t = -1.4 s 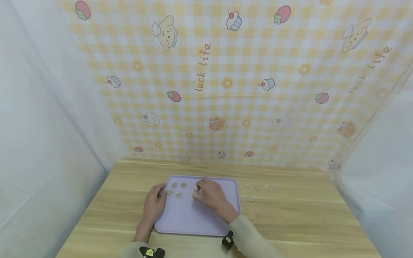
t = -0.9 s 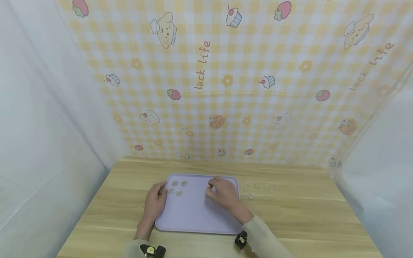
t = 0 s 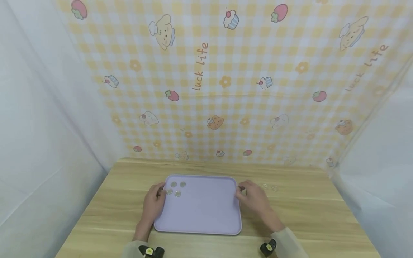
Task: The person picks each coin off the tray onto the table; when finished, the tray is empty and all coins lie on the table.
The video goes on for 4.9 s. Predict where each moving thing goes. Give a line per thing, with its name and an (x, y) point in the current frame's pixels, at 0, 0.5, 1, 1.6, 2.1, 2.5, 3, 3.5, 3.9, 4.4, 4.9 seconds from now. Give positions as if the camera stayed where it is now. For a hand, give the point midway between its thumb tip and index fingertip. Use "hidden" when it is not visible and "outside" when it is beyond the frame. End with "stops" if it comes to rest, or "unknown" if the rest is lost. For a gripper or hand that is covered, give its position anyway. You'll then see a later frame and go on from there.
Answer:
right hand: (236, 191) (250, 194) (256, 197) (256, 200) (256, 199) (256, 202) (258, 197) (247, 193) (229, 192) (197, 192) (184, 194)

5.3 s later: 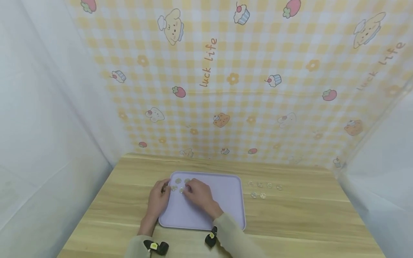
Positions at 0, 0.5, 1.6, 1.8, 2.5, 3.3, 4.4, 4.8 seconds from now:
right hand: (182, 190) (180, 192) (180, 192) (179, 192) (179, 194) (175, 196) (176, 195) (178, 196)

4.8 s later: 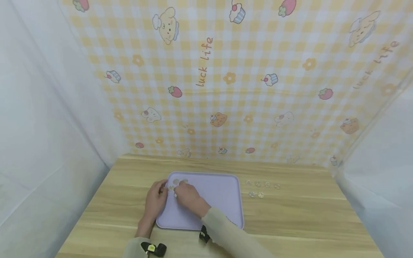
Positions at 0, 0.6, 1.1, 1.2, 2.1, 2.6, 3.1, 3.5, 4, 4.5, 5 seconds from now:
small metal coin: (181, 190) (192, 187) (202, 185) (210, 186) hidden hidden hidden hidden hidden hidden (270, 195)
right hand: (175, 196) (180, 200) (201, 189) (208, 189) (251, 192) (267, 197) (269, 200) (268, 198) (268, 197) (261, 192) (225, 185)

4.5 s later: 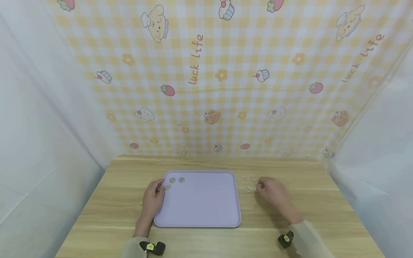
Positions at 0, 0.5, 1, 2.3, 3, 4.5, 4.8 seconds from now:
small metal coin: (181, 180) (181, 180) (181, 180) (181, 180) (181, 180) (197, 180) (213, 179)
right hand: (257, 187) (220, 182) (196, 182) (178, 184) (178, 184) (196, 183) (211, 180)

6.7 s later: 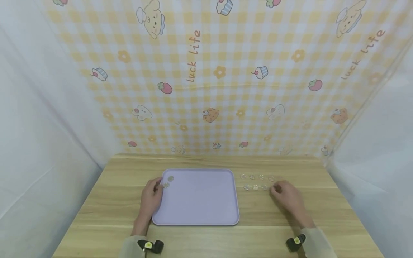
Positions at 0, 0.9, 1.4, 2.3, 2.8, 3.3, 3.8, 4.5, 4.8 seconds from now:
right hand: (272, 190) (271, 190) (268, 183) (233, 180) (211, 176) (196, 173) (185, 178) (173, 184) (170, 182)

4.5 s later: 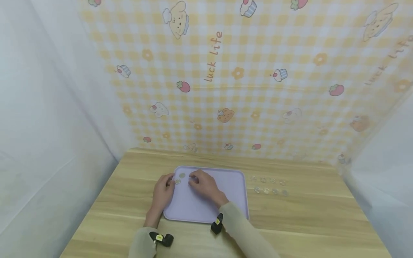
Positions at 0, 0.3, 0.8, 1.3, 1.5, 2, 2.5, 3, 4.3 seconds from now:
small metal coin: (182, 176) (182, 176) (183, 176) (184, 176) (185, 175) (182, 175) (184, 177) (188, 177) (219, 174)
right hand: (186, 181) (183, 179) (178, 178) (180, 176) (181, 176) (180, 176) (182, 180) (186, 181) (217, 175)

